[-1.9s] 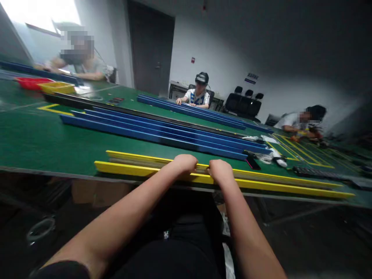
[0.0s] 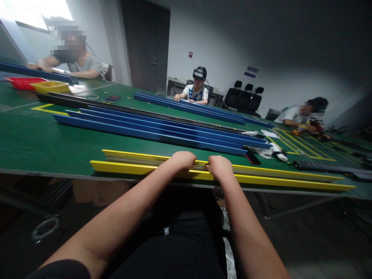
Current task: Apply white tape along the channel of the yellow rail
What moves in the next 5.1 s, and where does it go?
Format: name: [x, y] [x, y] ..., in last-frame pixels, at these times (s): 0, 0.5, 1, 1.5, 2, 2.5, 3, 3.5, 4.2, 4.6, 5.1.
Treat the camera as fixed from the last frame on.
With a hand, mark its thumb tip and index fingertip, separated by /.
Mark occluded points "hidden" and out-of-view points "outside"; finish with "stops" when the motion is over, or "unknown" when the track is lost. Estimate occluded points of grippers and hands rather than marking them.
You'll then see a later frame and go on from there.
long yellow channel rail: [216, 172] [216, 172] [216, 172] [216, 172] [216, 172] [216, 172] [216, 172] [216, 172] [216, 172] [205, 170] [196, 170]
white tape strip: hidden hidden hidden hidden hidden hidden hidden hidden [218, 169] [211, 168] hidden
left hand: [195, 168]/[193, 165] [194, 167]/[193, 165] [194, 167]/[192, 165] [196, 169]/[192, 164] [198, 170]/[198, 165] [204, 170]/[198, 165] [206, 169]/[203, 166] [204, 169]/[201, 165] [203, 168]/[203, 166] [192, 167]/[191, 166] [181, 167]/[180, 165]
right hand: [208, 165]/[211, 165] [208, 166]/[211, 165] [208, 165]/[211, 164] [208, 166]/[211, 165] [208, 166]/[211, 165] [208, 166]/[211, 165] [207, 166]/[211, 165] [207, 166]/[211, 165] [221, 169]/[223, 166] [212, 168]/[216, 167] [211, 168]/[214, 167]

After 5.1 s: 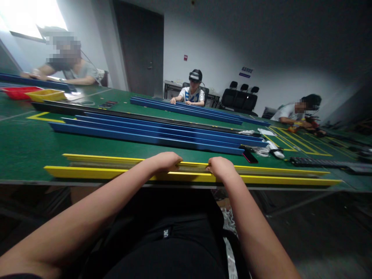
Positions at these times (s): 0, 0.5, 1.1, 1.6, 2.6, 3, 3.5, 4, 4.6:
long yellow channel rail: [193, 171] [196, 172] [196, 172] [196, 172] [196, 172] [196, 172] [196, 172] [195, 172] [182, 171]
left hand: [179, 169]/[177, 167] [183, 170]/[181, 167] [189, 169]/[190, 167] [193, 170]/[195, 167] [201, 171]/[203, 168] [201, 170]/[202, 168] [203, 171]/[203, 167] [208, 171]/[208, 168] [200, 170]/[200, 169]
right hand: [208, 169]/[211, 168] [208, 168]/[210, 167] [209, 167]/[210, 167] [209, 167]/[210, 166] [210, 167]/[210, 167] [209, 168]/[210, 168] [217, 171]/[219, 168] [220, 167]/[219, 166] [210, 167]/[212, 168]

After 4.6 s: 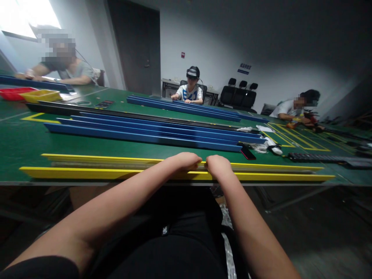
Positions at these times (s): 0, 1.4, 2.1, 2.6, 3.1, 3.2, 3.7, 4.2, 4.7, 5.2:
long yellow channel rail: [179, 169] [171, 170] stops
right hand: [208, 165]/[210, 165] [205, 168]/[210, 167] [208, 166]/[213, 164] [209, 168]/[216, 167] [211, 168]/[216, 166] [211, 168]/[216, 166] [212, 168]/[216, 166] [211, 167]/[215, 165] [213, 168]/[217, 164] [216, 169]/[219, 166]

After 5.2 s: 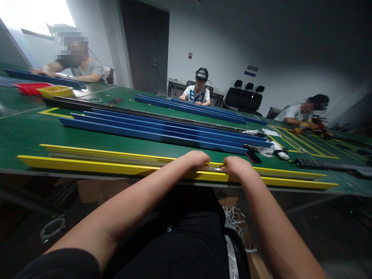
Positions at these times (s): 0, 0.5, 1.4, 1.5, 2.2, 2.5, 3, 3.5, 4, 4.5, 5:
white tape strip: [215, 169] [215, 168] [212, 168] [211, 169] [205, 169] [204, 170] [213, 169] [213, 168] [215, 170] [230, 169] [246, 168]
left hand: [209, 168]/[206, 166] [209, 168]/[206, 166] [193, 169]/[199, 167] [194, 169]/[199, 167] [197, 170]/[198, 168] [196, 171]/[199, 167] [198, 171]/[199, 166] [203, 168]/[199, 165] [201, 169]/[198, 166] [201, 168]/[199, 165] [205, 170]/[204, 166]
right hand: [222, 170]/[225, 167] [222, 170]/[225, 166] [222, 172]/[223, 175] [221, 173]/[221, 176] [215, 175]/[209, 176] [215, 175]/[208, 176] [227, 169]/[223, 170] [226, 169]/[228, 161] [223, 173]/[227, 167] [223, 171]/[226, 167] [224, 169]/[224, 166]

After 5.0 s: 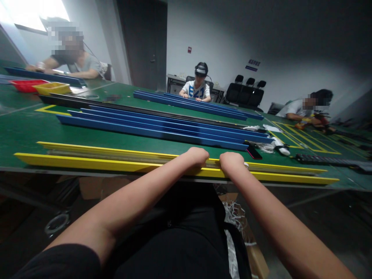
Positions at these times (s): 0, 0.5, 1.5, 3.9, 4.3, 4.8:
long yellow channel rail: [178, 165] [174, 164] [164, 163] [155, 162] stops
white tape strip: [246, 164] [245, 165] hidden hidden [211, 165] [215, 166]
left hand: [205, 166]/[204, 163] [212, 166]/[214, 164] [202, 165]/[201, 163] [207, 169]/[204, 165] stops
right hand: [224, 165]/[224, 162] [225, 163]/[224, 162] [211, 164]/[215, 162] unknown

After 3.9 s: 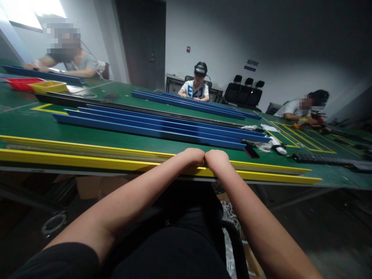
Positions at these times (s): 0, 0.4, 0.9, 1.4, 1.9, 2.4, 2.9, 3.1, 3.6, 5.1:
left hand: [205, 168]/[202, 164] [205, 167]/[202, 163] [204, 167]/[202, 162] [206, 167]/[204, 162] [212, 168]/[209, 163] [216, 167]/[210, 163] stops

